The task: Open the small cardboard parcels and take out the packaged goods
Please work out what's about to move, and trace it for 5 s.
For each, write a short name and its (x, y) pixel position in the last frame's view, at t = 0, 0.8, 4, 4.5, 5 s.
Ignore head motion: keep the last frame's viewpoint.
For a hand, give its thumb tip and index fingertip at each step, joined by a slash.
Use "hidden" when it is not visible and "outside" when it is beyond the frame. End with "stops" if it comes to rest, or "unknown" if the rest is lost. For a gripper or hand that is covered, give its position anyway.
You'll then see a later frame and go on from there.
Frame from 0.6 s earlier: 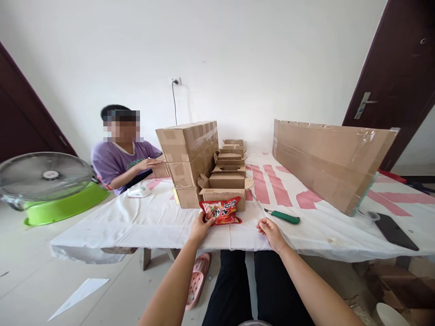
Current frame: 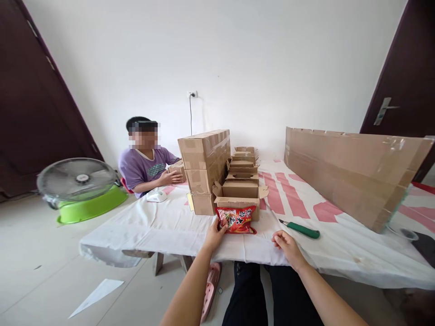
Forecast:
small taped cardboard parcel: (177, 171) (177, 171) (243, 240) (262, 225) (260, 223)
green utility knife: (300, 229) (300, 229) (300, 229) (303, 229) (303, 218)
left hand: (227, 223)/(224, 220) (229, 230)/(220, 216) (209, 234)/(201, 224) (234, 223)/(231, 213) (235, 221)/(229, 211)
right hand: (274, 235)/(274, 239) (275, 238)/(273, 244) (264, 292)/(265, 247) (295, 232)/(292, 225) (309, 216)/(305, 211)

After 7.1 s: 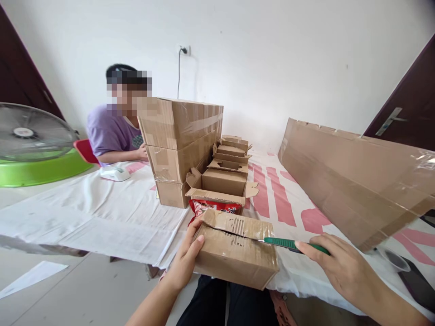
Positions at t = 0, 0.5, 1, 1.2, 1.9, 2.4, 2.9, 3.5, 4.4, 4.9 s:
green utility knife: (292, 245) (311, 245) (299, 248) (295, 248) (304, 228) (293, 251) hidden hidden (295, 250) (295, 250)
right hand: (324, 252)/(298, 246) (344, 258)/(324, 245) (325, 254)/(302, 247) (320, 257)/(299, 253) (319, 239)/(314, 228) (298, 250)/(297, 244) (263, 234)/(259, 239) (261, 233)/(262, 241) (331, 250)/(329, 255) (336, 281)/(333, 282)

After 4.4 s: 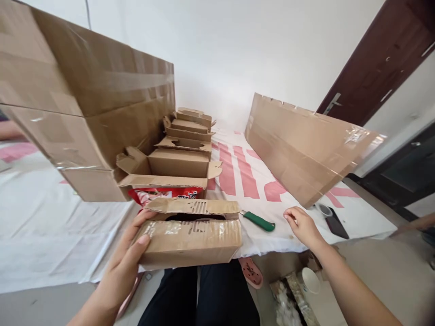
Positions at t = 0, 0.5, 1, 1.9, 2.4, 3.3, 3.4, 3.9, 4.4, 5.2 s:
right hand: (286, 215)/(284, 218) (289, 237)/(287, 238) (230, 227)/(218, 221) (227, 216)/(220, 225) (224, 216)/(222, 226) (223, 219)/(223, 231) (223, 220)/(219, 228) (224, 214)/(221, 226) (223, 215)/(223, 229) (227, 214)/(223, 225)

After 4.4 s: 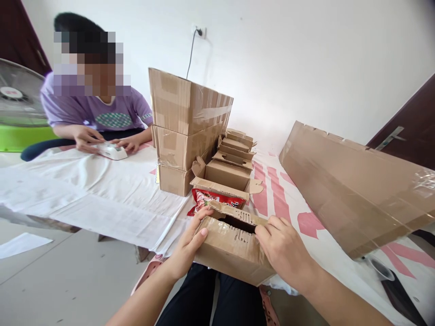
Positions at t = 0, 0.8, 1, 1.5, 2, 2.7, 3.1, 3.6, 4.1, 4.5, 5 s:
small taped cardboard parcel: (233, 243) (232, 244) (236, 244) (237, 243) (237, 256) (241, 250) (239, 244) (239, 244) (235, 244) (236, 240) (233, 230)
green utility knife: (290, 253) (290, 253) (290, 253) (290, 253) (297, 256) (306, 260) (312, 263) (321, 267) stops
pink and teal wet wipes pack: hidden hidden hidden hidden (246, 244) (246, 244) (246, 244) (246, 244) (246, 244) (247, 239) (254, 198)
left hand: (206, 227)/(212, 212) (205, 226)/(212, 212) (205, 228)/(211, 212) (208, 226)/(212, 212) (193, 283)/(205, 267) (232, 250)/(225, 251) (205, 255)/(202, 227) (232, 244)/(227, 227) (220, 244)/(233, 238) (225, 236)/(239, 221) (243, 167)/(249, 177)
right hand: (266, 230)/(264, 244) (270, 230)/(265, 239) (298, 230)/(295, 234) (334, 298)/(323, 291) (306, 266)/(298, 253) (288, 246)/(285, 250) (265, 273)/(265, 221) (259, 274)/(263, 221) (257, 271)/(261, 222) (256, 273)/(263, 221) (291, 217)/(272, 199)

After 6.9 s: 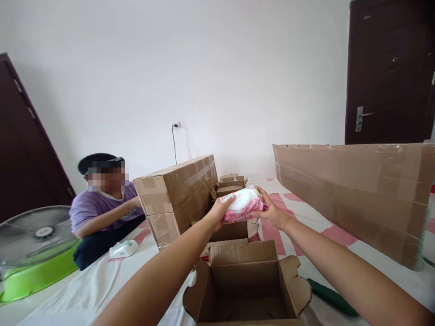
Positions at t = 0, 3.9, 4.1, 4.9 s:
small taped cardboard parcel: (246, 290) (237, 299) (238, 296) (223, 250)
left hand: (238, 193)/(235, 196) outside outside/(217, 316) (209, 272)/(201, 277)

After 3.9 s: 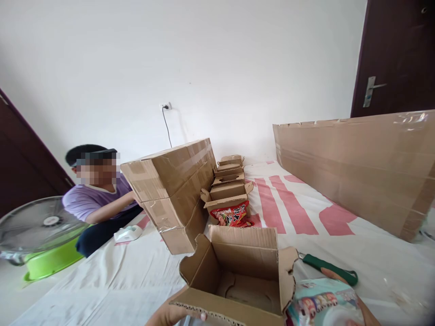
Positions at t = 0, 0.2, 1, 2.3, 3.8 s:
small taped cardboard parcel: (238, 281) (239, 279) (222, 232) (219, 227) (219, 227)
pink and teal wet wipes pack: hidden hidden hidden (232, 278) (222, 257)
left hand: (204, 321)/(209, 306) (208, 306)/(219, 291) (210, 252)/(203, 256) (212, 272)/(211, 263) (223, 269)/(224, 250)

